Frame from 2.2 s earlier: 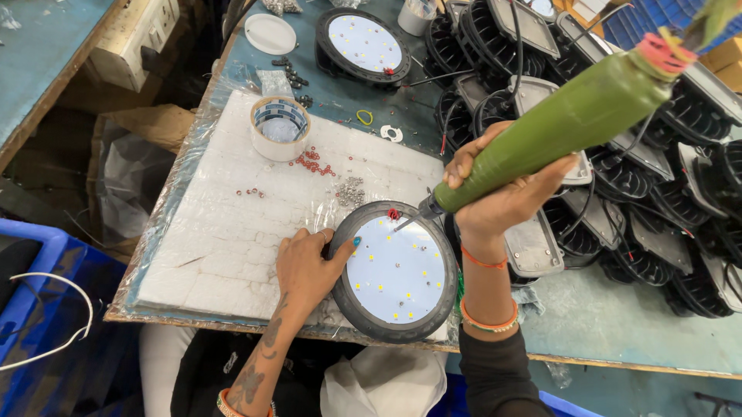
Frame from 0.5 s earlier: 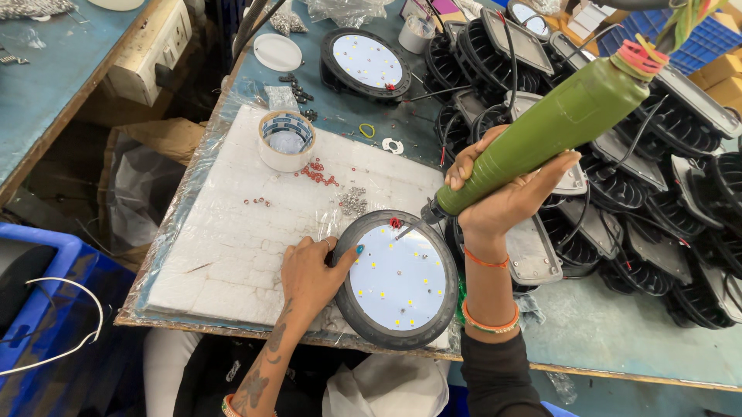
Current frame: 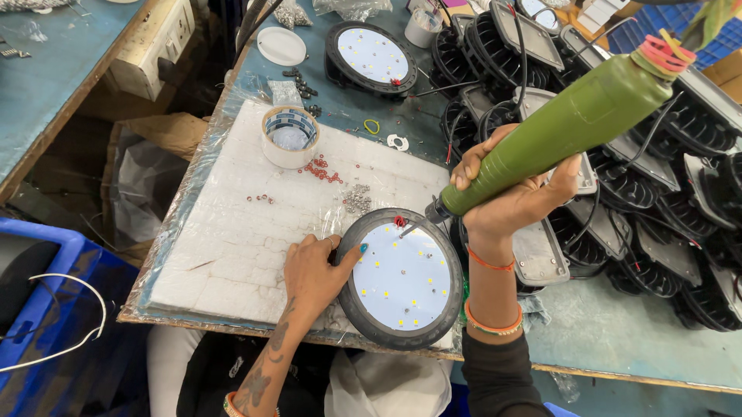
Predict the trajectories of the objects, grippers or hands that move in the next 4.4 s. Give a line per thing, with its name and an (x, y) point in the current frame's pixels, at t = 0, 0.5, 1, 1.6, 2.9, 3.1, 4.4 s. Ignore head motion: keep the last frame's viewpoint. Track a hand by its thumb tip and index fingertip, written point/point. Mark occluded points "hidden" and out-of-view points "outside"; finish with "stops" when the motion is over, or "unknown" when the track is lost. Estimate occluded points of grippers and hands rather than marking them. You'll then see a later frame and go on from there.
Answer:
green electric screwdriver: (554, 131) (555, 133) (554, 136) (578, 171) (580, 177) (582, 178) (607, 176)
right hand: (591, 161)/(493, 152) (590, 163)/(491, 153) (595, 164)/(499, 154) (621, 208)/(514, 193) (635, 220)/(512, 198) (635, 219)/(513, 198) (652, 226)/(535, 202)

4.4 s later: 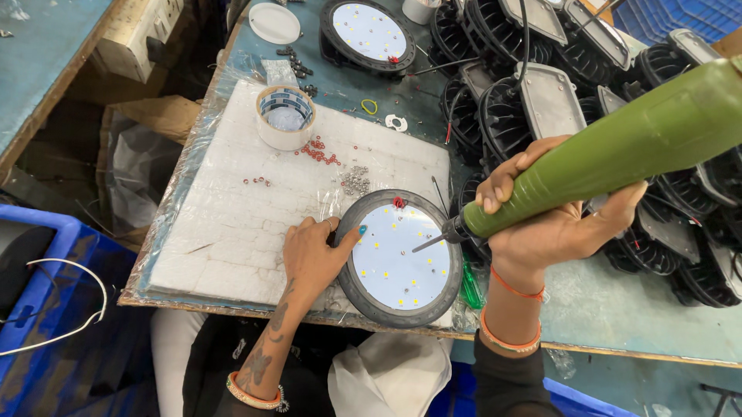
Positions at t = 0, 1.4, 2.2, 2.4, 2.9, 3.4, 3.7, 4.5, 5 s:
green electric screwdriver: (609, 151) hidden (525, 106) stops
left hand: (360, 234)/(338, 227) (360, 242)/(345, 238) (361, 239)/(346, 235) (364, 243)/(352, 230) (361, 251)/(345, 227) (358, 245)/(343, 232) (352, 234)/(345, 225) stops
right hand: (652, 200)/(533, 178) (438, 298)/(447, 275) (409, 323)/(420, 291) (410, 313)/(420, 289) (410, 308)/(420, 299) (407, 307)/(417, 302) (404, 303)/(411, 293) (382, 298)/(384, 288) (415, 307)/(380, 265)

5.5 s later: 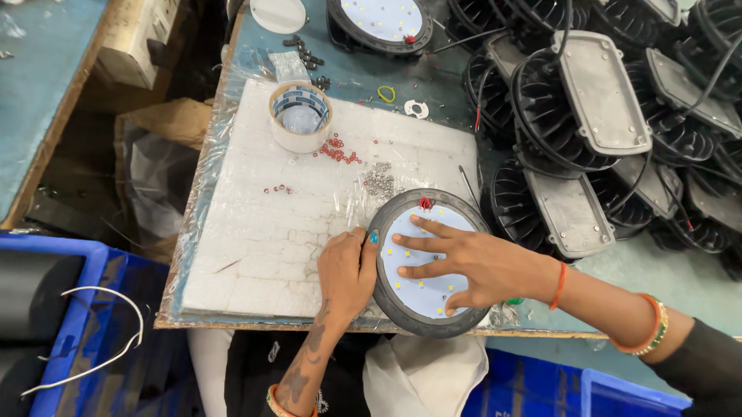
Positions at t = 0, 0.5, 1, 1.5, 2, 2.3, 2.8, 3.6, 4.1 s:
round black LED light housing: (429, 262) (435, 274) (436, 275) (437, 271) (435, 272) (434, 269) (433, 268) (439, 266) (440, 273)
left hand: (372, 239)/(366, 247) (375, 243)/(368, 251) (399, 281)/(365, 247) (396, 272)/(361, 240) (390, 270)/(363, 244) (393, 266)/(373, 247) (395, 268)/(373, 261) (389, 258)/(375, 253) (382, 258)/(372, 260)
right hand: (457, 314)/(399, 279) (450, 324)/(404, 270) (481, 326)/(500, 284) (455, 356)/(490, 271) (450, 353)/(483, 281) (445, 350)/(479, 285) (434, 348)/(465, 303) (511, 289)/(516, 274) (514, 275)/(520, 262)

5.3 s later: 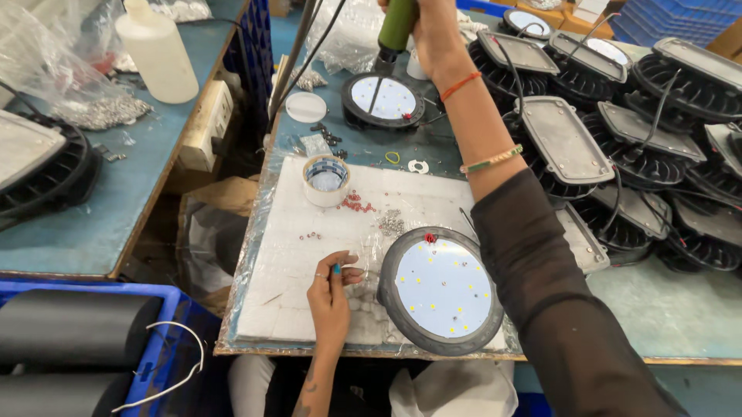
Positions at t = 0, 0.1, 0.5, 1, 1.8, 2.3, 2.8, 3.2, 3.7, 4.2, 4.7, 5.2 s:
green electric screwdriver: hidden hidden (520, 121) (494, 141) (485, 145) (454, 126) (510, 186) (519, 160) (601, 94) outside stops
round black LED light housing: (442, 288) (442, 288) (433, 278) (434, 274) (433, 277) (433, 275) (433, 273) (435, 283) (441, 286) (438, 288) (441, 286) (445, 290)
left hand: (337, 269)/(346, 254) (345, 268)/(352, 253) (388, 260)/(379, 256) (390, 258)/(385, 256) (389, 260)/(384, 258) (388, 258)/(384, 256) (387, 256)/(381, 252) (388, 263)/(381, 262) (385, 263)/(381, 264) (380, 261)/(375, 262) (385, 257)/(381, 258) (388, 256)/(384, 259)

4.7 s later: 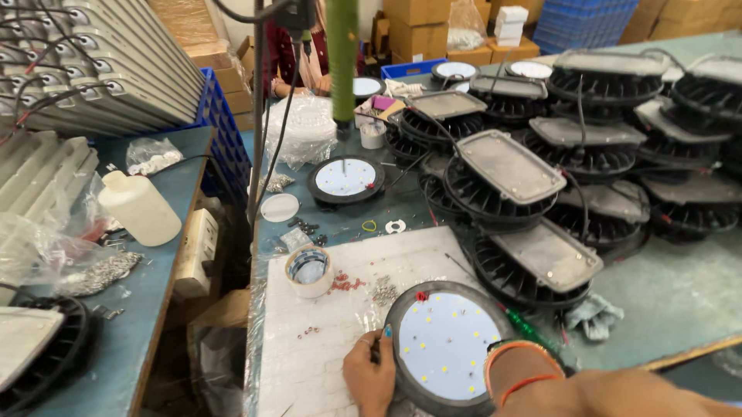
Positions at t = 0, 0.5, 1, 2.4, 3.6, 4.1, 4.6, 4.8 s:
round black LED light housing: (448, 346) (452, 351) (441, 346) (428, 354) (439, 346) stops
left hand: (385, 332)/(382, 333) (387, 331)/(385, 333) (376, 327)/(375, 330) (369, 336)/(370, 337) (365, 326)/(364, 320) (364, 332)/(365, 325) (355, 332)/(354, 319) (329, 336)/(329, 319)
right hand: (545, 249)/(499, 219) (569, 270)/(496, 237) (592, 241)/(515, 224) outside (553, 207)/(544, 203) (477, 333)/(488, 364) outside outside

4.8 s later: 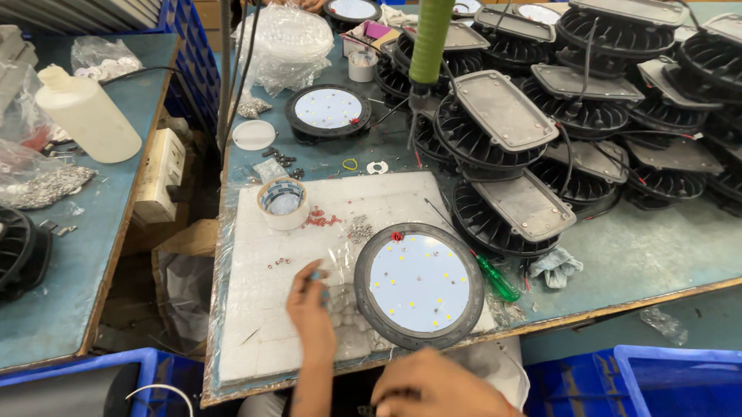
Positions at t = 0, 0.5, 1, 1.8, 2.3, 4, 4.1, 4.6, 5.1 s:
green electric screwdriver: (432, 32) (432, 32) (432, 32) (432, 32) (432, 32) (432, 90) (442, 106) (496, 132) (496, 143)
left hand: (315, 282)/(316, 265) (329, 297)/(351, 277) (357, 318)/(361, 305) (360, 323)/(365, 322) (331, 316)/(329, 308) (370, 326)/(368, 311) (374, 323)/(373, 309) (414, 320)/(413, 308) (427, 316)/(420, 307)
right hand: (391, 406)/(386, 397) (361, 333)/(350, 319) (375, 315)/(367, 304) (383, 328)/(378, 316) (433, 304)/(431, 294) (468, 44)/(445, 57) (467, 58)/(448, 67) (514, 168)/(478, 150) (498, 185)/(464, 169)

